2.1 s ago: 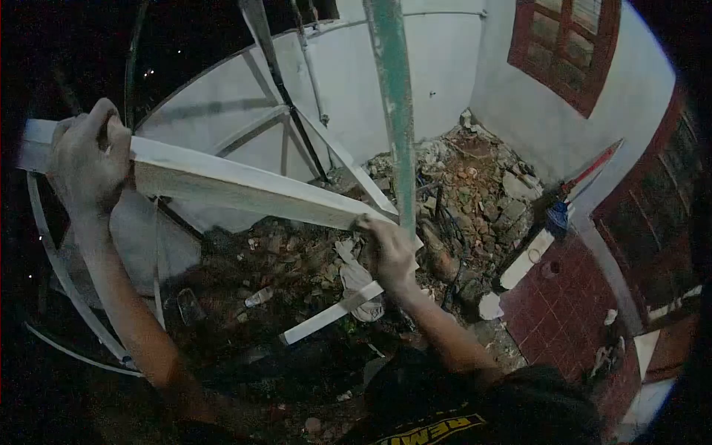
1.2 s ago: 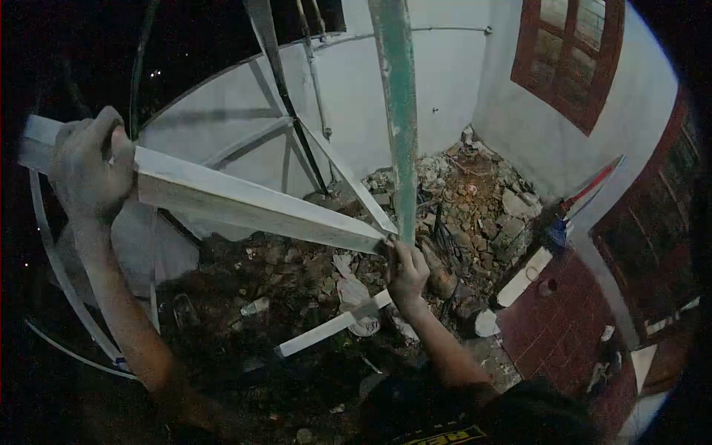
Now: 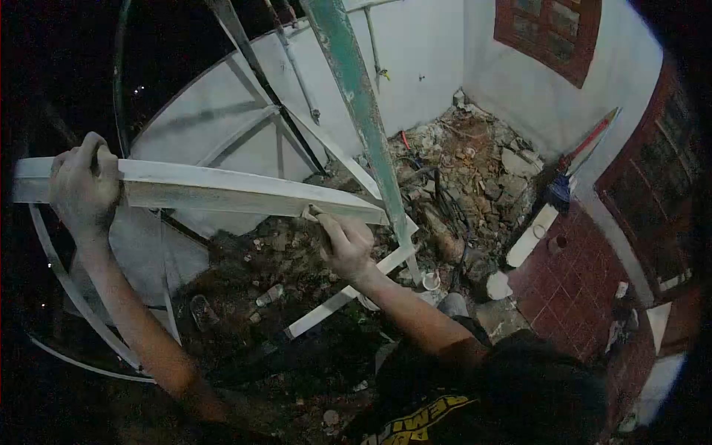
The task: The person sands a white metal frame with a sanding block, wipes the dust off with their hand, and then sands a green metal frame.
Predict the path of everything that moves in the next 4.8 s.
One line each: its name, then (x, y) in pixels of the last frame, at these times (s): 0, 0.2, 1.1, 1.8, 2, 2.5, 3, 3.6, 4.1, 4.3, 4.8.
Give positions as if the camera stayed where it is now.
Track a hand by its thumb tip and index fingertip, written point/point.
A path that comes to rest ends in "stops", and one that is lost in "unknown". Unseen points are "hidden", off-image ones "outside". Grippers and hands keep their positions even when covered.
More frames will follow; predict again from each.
small folded sandpaper block: (311, 212) (346, 229) (338, 218) (372, 226) (343, 218) (339, 222) (347, 225) (366, 225) (395, 223) (380, 215) (382, 214)
right hand: (335, 228)/(331, 216) (355, 236)/(351, 226) (361, 230)/(355, 219) (378, 234)/(376, 221) (365, 229)/(357, 217) (357, 232)/(354, 221) (365, 232)/(365, 220) (373, 238)/(374, 224) (392, 227)/(398, 220) (379, 221)/(384, 214) (375, 221)/(379, 214)

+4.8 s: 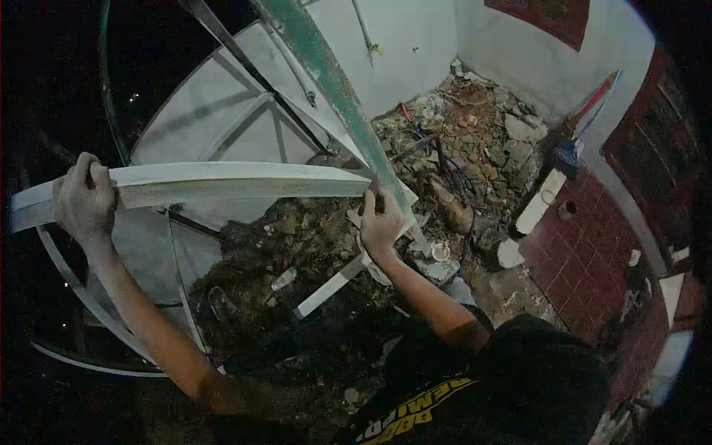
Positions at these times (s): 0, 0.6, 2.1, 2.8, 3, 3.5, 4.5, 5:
small folded sandpaper block: (374, 186) (380, 189) (375, 182) (356, 188) (353, 190) (340, 198) (348, 195) (363, 194)
right hand: (367, 194)/(372, 186) (374, 191)/(380, 186) (367, 182)/(369, 182) (354, 191)/(360, 183) (350, 198)/(355, 189) (357, 205)/(354, 194) (358, 208)/(357, 197) (367, 206)/(367, 196)

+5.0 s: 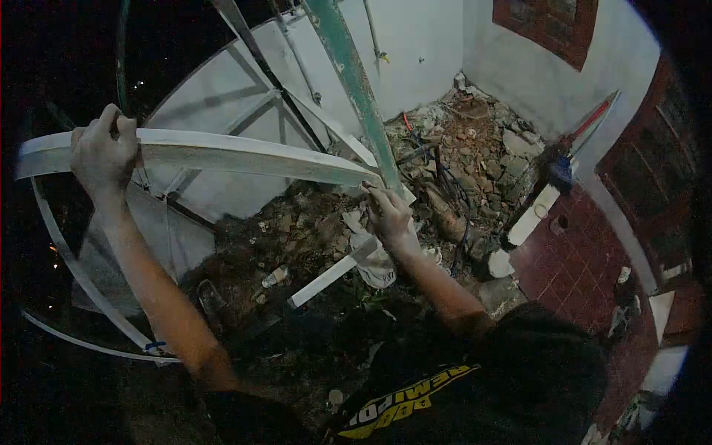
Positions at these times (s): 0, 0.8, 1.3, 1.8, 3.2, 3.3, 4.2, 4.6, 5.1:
small folded sandpaper block: (364, 187) (332, 185) (372, 192) (345, 190) (346, 190) (346, 190) (374, 201) (351, 158) (311, 161)
left hand: (120, 116)/(114, 118) (117, 116)/(111, 123) (114, 120)/(111, 125) (118, 121)/(114, 122) (119, 118)/(113, 122) (118, 119)/(112, 123) (121, 117)/(115, 121) (122, 115)/(115, 122) (127, 105)/(118, 101)
right hand: (366, 200)/(367, 189) (343, 192)/(338, 183) (376, 200)/(374, 192) (362, 199)/(357, 188) (359, 197)/(355, 185) (359, 196)/(355, 185) (383, 208)/(377, 198) (344, 184)/(342, 163) (305, 182)/(308, 174)

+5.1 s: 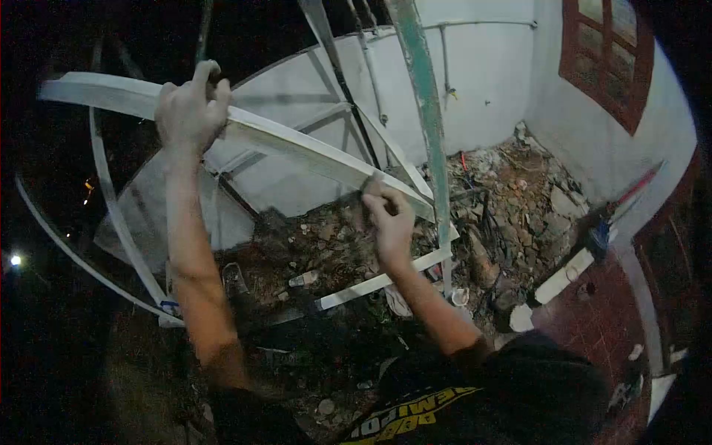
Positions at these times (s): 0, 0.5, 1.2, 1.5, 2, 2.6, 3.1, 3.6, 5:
small folded sandpaper block: (375, 180) (368, 198) (143, 113) (149, 123) (200, 134) (269, 157) (249, 149) (181, 114) hidden
left hand: (220, 83)/(211, 76) (363, 238)/(356, 206) (182, 89)/(129, 112) (181, 102)/(119, 138) (234, 114)/(158, 133) (294, 134)/(237, 157) (292, 141)/(243, 139) (221, 106)/(173, 105) (380, 250)/(358, 230)
right hand: (366, 198)/(370, 191) (364, 214)/(367, 196) (424, 161)/(442, 133) (422, 165)/(436, 137) (417, 166)/(430, 133) (419, 170)/(432, 133) (423, 172)/(434, 136) (422, 170)/(433, 135) (417, 148)/(434, 116)

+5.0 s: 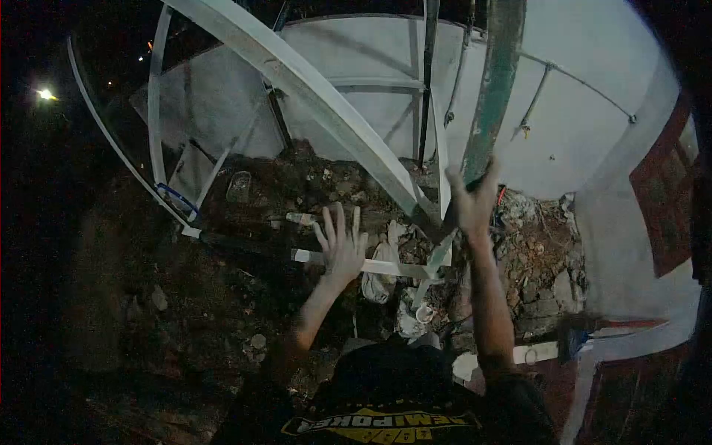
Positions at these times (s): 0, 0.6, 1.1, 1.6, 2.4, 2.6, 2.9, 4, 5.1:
small folded sandpaper block: hidden hidden hidden hidden (186, 22) (214, 27) (203, 12) hidden outside
left hand: (368, 236)/(359, 208) (357, 254)/(347, 250) (359, 255)/(352, 244) (353, 258)/(351, 243) (200, 12)/(168, 11) (251, 25)/(198, 20) outside/(170, 11) unknown
right hand: (452, 165)/(488, 144) (481, 60)/(492, 64) (483, 65)/(497, 67) (484, 64)/(495, 65) (482, 74)/(492, 60) (481, 73)/(492, 58) (483, 74)/(494, 55) (484, 79)/(503, 55) (487, 77)/(499, 51)

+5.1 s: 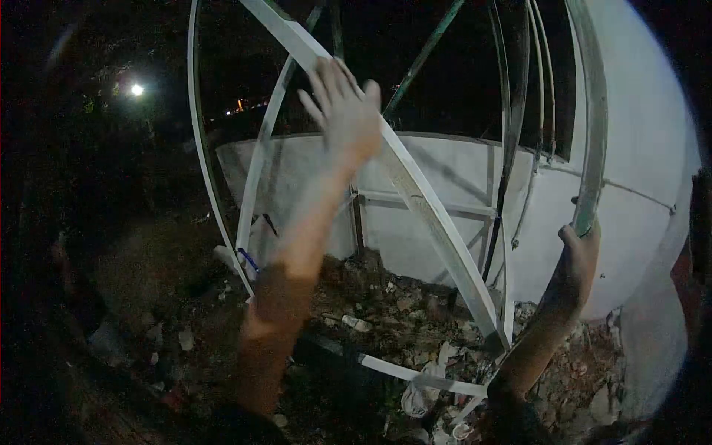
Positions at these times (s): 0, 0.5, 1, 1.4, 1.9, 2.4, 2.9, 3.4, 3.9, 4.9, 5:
small folded sandpaper block: (346, 77) (309, 87) (267, 26) (262, 23) (289, 44) (371, 145) (381, 158) (378, 172) (466, 297) (428, 253) (426, 237)
left hand: (374, 95)/(347, 62) (324, 83)/(297, 68) (296, 29)/(275, 18) (284, 17)/(257, 14) (310, 50)/(296, 36) (394, 148)/(357, 118) (403, 163)/(369, 131) (412, 184)/(380, 156) (483, 299)/(454, 281) (461, 268)/(428, 252) (455, 255)/(428, 237)
right hand: (566, 229)/(575, 201) (561, 232)/(575, 203) (561, 241)/(573, 208) (561, 238)/(576, 209) (560, 243)/(575, 212) (554, 241)/(573, 213) (553, 238)/(569, 207) (551, 233)/(565, 204) (551, 228)/(568, 202) (559, 228)/(572, 200) (558, 229)/(572, 201)

